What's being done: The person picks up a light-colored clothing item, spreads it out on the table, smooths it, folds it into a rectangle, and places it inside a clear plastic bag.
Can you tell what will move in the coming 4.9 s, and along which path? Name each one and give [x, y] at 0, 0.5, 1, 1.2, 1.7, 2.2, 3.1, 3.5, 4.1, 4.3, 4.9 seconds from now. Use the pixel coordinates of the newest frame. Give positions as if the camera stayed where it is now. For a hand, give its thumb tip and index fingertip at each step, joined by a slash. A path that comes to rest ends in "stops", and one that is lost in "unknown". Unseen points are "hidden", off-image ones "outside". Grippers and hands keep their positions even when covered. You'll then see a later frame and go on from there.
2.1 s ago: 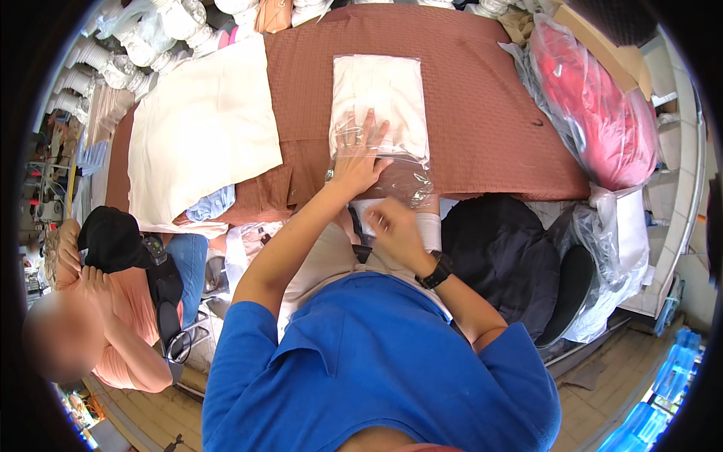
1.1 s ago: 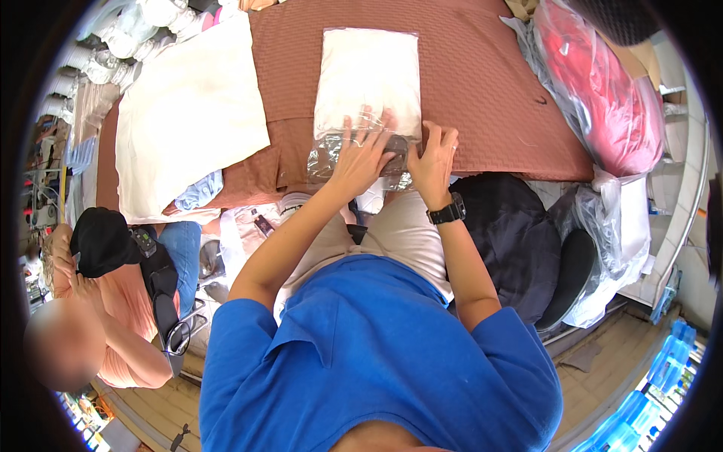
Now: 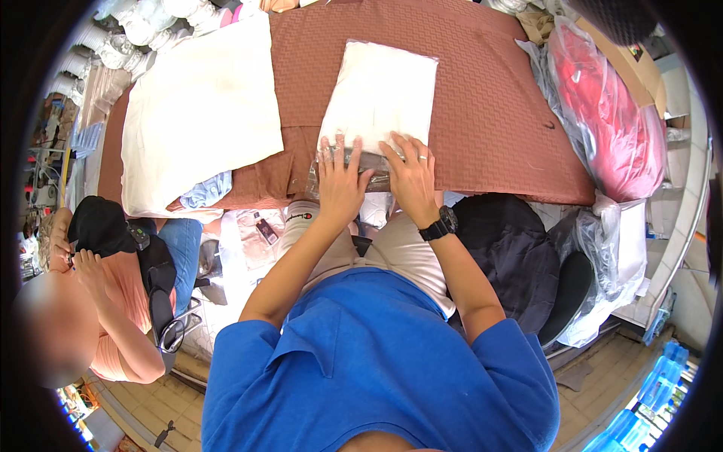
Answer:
left hand: [371, 170]/[361, 142] [355, 150]/[363, 135] [376, 146]/[387, 131] [378, 143]/[393, 129] [367, 166]/[375, 156] [311, 153]/[320, 141] [336, 150]/[336, 144] [355, 157]/[355, 154] [389, 151]/[394, 126] [389, 142]/[396, 122] [385, 144]/[397, 133]
right hand: [397, 164]/[389, 143] [414, 158]/[408, 146] [385, 176]/[387, 166] [367, 188]/[373, 167] [408, 178]/[408, 164] [440, 156]/[442, 141] [435, 168]/[435, 146] [426, 165]/[419, 146] [403, 143]/[401, 141] [402, 146]/[399, 142] [413, 150]/[422, 124]

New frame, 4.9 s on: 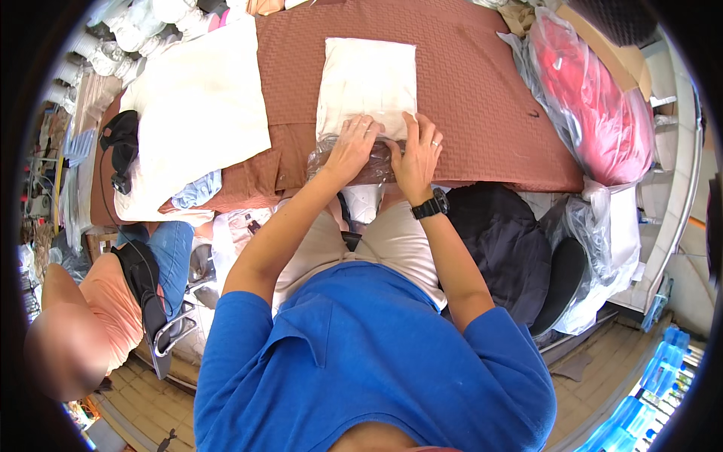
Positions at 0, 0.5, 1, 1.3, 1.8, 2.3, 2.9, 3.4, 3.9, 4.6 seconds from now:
left hand: [370, 139]/[381, 127] [366, 144]/[378, 133] [387, 138]/[403, 115] [385, 139]/[399, 110] [371, 132]/[394, 110] [382, 144]/[390, 123] [352, 178]/[352, 149] [300, 155]/[309, 134] [307, 161]/[313, 146] [309, 158]/[312, 154]
right hand: [398, 143]/[405, 117] [397, 142]/[399, 120] [410, 148]/[415, 131] [404, 151]/[409, 143] [355, 188]/[363, 167] [391, 131]/[393, 119] [407, 156]/[402, 142] [419, 169]/[409, 151] [415, 169]/[408, 154] [415, 168]/[410, 160]

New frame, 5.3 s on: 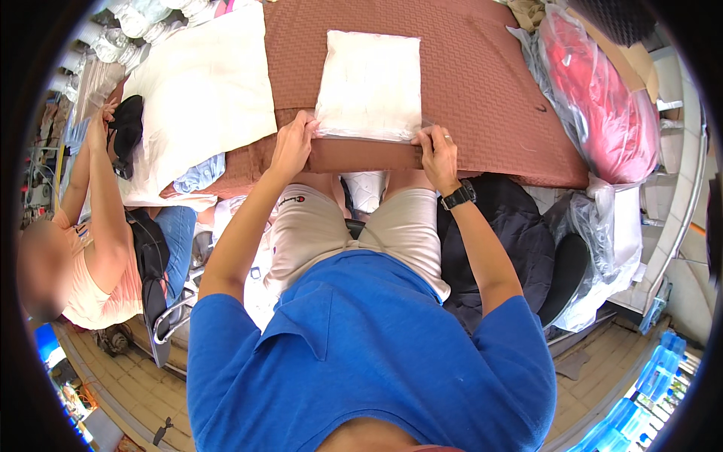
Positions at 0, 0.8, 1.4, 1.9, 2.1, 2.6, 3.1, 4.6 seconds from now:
left hand: [315, 120]/[314, 125] [320, 111]/[313, 116] [322, 110]/[315, 117] [320, 111]/[310, 113] [313, 104]/[305, 94] [368, 103]/[364, 73] stops
right hand: [422, 132]/[424, 137] [421, 119]/[425, 124] [417, 121]/[430, 125] [423, 119]/[438, 123] [440, 115]/[450, 109] [376, 100]/[383, 76] stops

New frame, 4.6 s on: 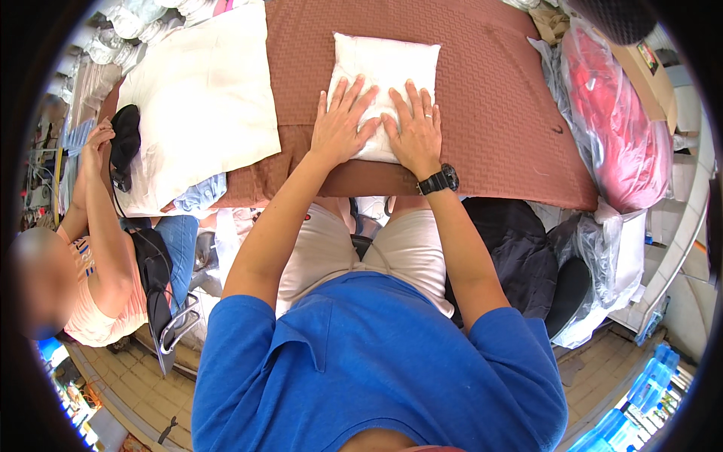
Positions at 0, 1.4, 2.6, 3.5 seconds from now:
left hand: [380, 121]/[376, 88] [383, 84]/[382, 60] unknown
right hand: [387, 117]/[395, 92] [391, 79]/[395, 61] stops

